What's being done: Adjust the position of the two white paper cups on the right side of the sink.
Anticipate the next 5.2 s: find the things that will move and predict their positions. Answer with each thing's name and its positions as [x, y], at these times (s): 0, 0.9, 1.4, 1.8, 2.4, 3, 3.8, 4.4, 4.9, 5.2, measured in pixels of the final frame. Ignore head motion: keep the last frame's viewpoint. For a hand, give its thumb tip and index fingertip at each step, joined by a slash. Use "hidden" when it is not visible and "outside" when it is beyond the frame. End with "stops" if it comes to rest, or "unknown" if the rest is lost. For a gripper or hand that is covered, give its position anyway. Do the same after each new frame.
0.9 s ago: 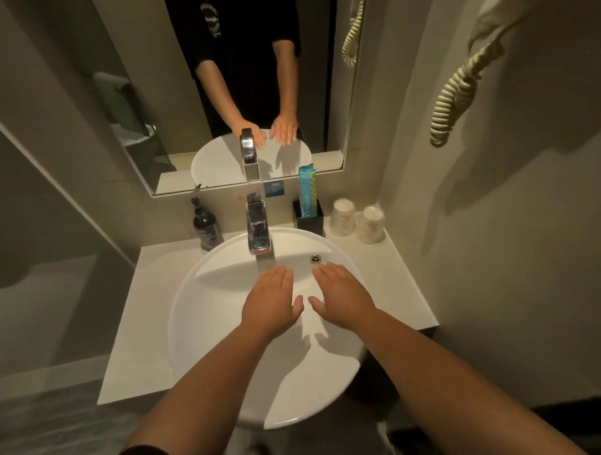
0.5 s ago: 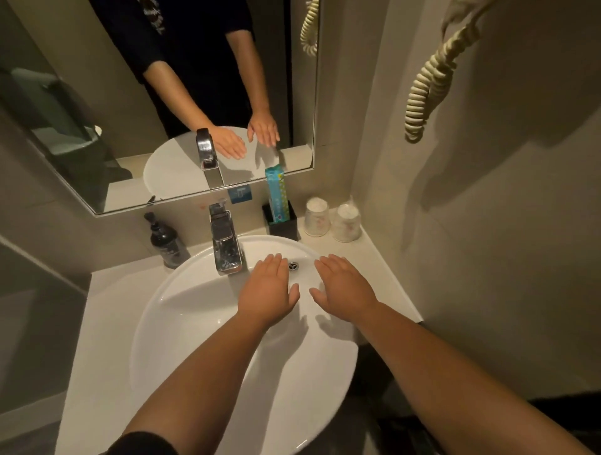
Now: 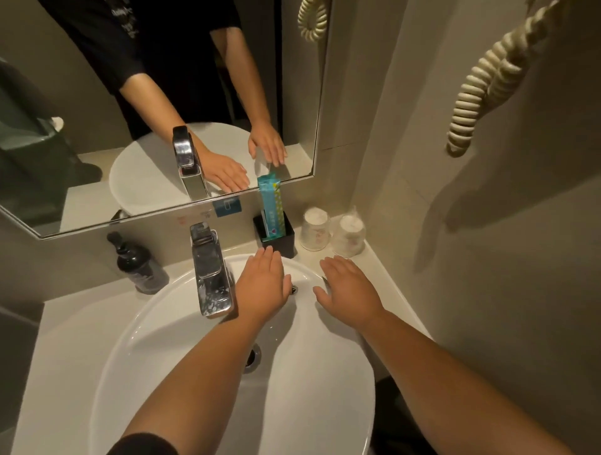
white paper cup: [348, 235] [348, 235] [348, 235] [348, 235] [348, 235] [348, 235] [348, 235] [347, 233] [336, 221] [336, 221]
left hand: [287, 272]/[276, 249] [285, 275]/[270, 261] [285, 275]/[271, 261] [284, 275]/[270, 261] [286, 275]/[270, 259] [288, 276]/[269, 260] [289, 276]/[269, 260] [291, 273]/[271, 254] [291, 269]/[269, 260] [290, 271]/[268, 263]
right hand: [316, 285]/[322, 258] [287, 243]/[281, 230] [283, 243]/[278, 234] [284, 244]/[279, 235] [317, 220]/[314, 203] [309, 229]/[306, 223] [318, 221]/[313, 200] [354, 234]/[347, 228] [345, 222]/[331, 213] [345, 221]/[333, 211]

